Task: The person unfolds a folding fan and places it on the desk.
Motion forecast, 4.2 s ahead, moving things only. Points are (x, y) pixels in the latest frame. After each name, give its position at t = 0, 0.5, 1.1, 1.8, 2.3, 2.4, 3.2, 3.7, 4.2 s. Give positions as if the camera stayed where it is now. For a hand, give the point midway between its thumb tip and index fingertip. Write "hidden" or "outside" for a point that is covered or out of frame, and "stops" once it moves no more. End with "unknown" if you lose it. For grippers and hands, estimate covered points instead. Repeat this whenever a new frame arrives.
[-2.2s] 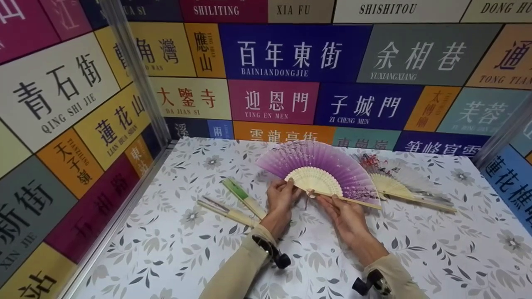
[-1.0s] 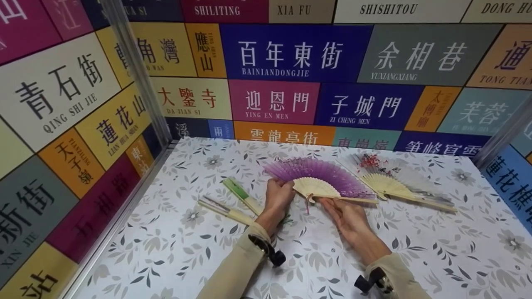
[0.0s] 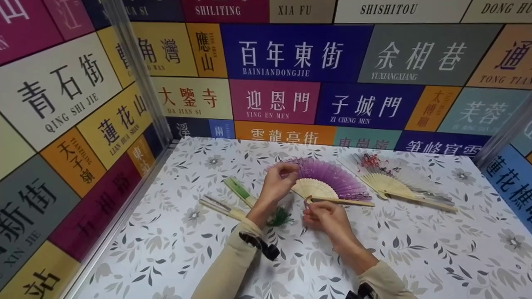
green folding fan: (245, 197) (245, 197) (252, 204) (250, 200) (257, 185) (261, 179) (299, 159) (310, 159) (309, 161)
left hand: (303, 168) (292, 173) (255, 187) (251, 190) (259, 175) (262, 172) (305, 170) (311, 169) (311, 172)
right hand: (314, 202) (278, 213) (264, 209) (265, 207) (276, 196) (279, 193) (306, 181) (317, 179) (318, 181)

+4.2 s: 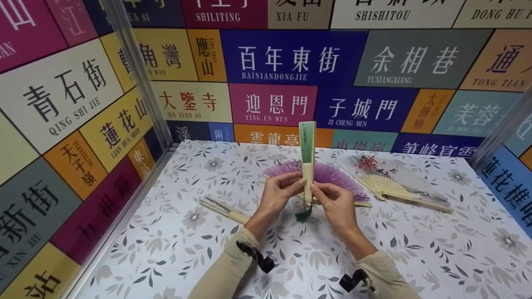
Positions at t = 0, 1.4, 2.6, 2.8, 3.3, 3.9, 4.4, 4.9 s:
green folding fan: (308, 162) (311, 157) (315, 154) stops

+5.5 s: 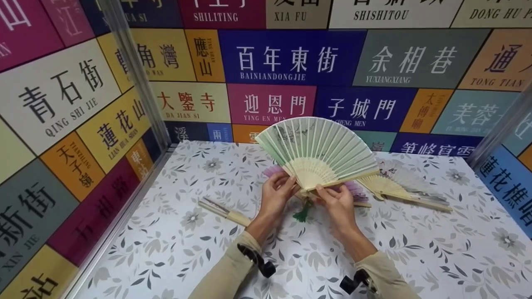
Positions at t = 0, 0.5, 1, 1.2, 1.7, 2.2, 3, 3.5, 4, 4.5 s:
green folding fan: (313, 154) (312, 153) (311, 153) (310, 153) (309, 152) (307, 152) (304, 152) (304, 153) (299, 155) (283, 155)
left hand: (300, 172) (298, 171) (297, 170) (296, 170) (294, 168) (291, 169) (290, 168) (290, 169) (284, 169) (270, 170)
right hand: (326, 180) (328, 179) (328, 178) (328, 178) (328, 178) (326, 176) (326, 177) (326, 179) (323, 182) (308, 178)

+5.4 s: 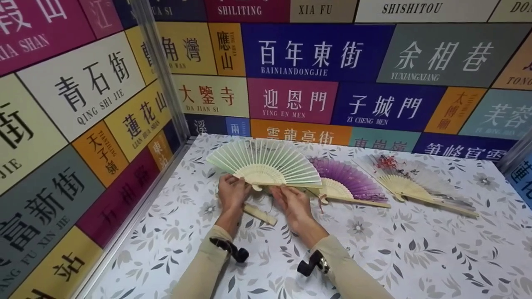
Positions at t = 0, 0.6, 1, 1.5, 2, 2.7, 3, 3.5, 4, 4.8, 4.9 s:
green folding fan: (262, 165) (250, 170) (250, 173) (246, 178) (245, 181) stops
white folding fan with red blossoms and birds: (249, 209) (249, 209) (249, 209) (244, 208) (242, 209) (240, 213) (240, 214) (242, 214) (243, 217) (255, 190) (260, 187)
left hand: (245, 172) (233, 172) (226, 174) (218, 179) (216, 179) (222, 186) (223, 186) (241, 209) (238, 216) (254, 178) (258, 173)
right hand: (285, 181) (280, 184) (278, 185) (273, 193) (272, 193) (272, 196) (273, 198) (265, 206) (266, 211) (273, 200) (275, 198)

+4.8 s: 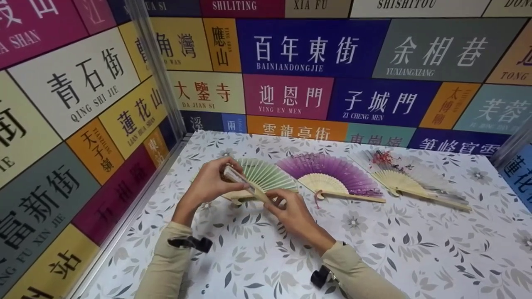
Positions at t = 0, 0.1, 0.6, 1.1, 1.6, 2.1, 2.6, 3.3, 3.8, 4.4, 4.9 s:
white folding fan with red blossoms and birds: (250, 186) (255, 183) (278, 164) (307, 158) (320, 159) (320, 160) (321, 159) (321, 159) (323, 157) (326, 155) (327, 154)
left hand: (250, 174) (254, 169) (288, 163) (315, 161) (324, 163) (324, 166) (324, 165) stops
right hand: (269, 196) (272, 194) (292, 182) (317, 176) (327, 178) (330, 179) (331, 179) (331, 179) (333, 179) stops

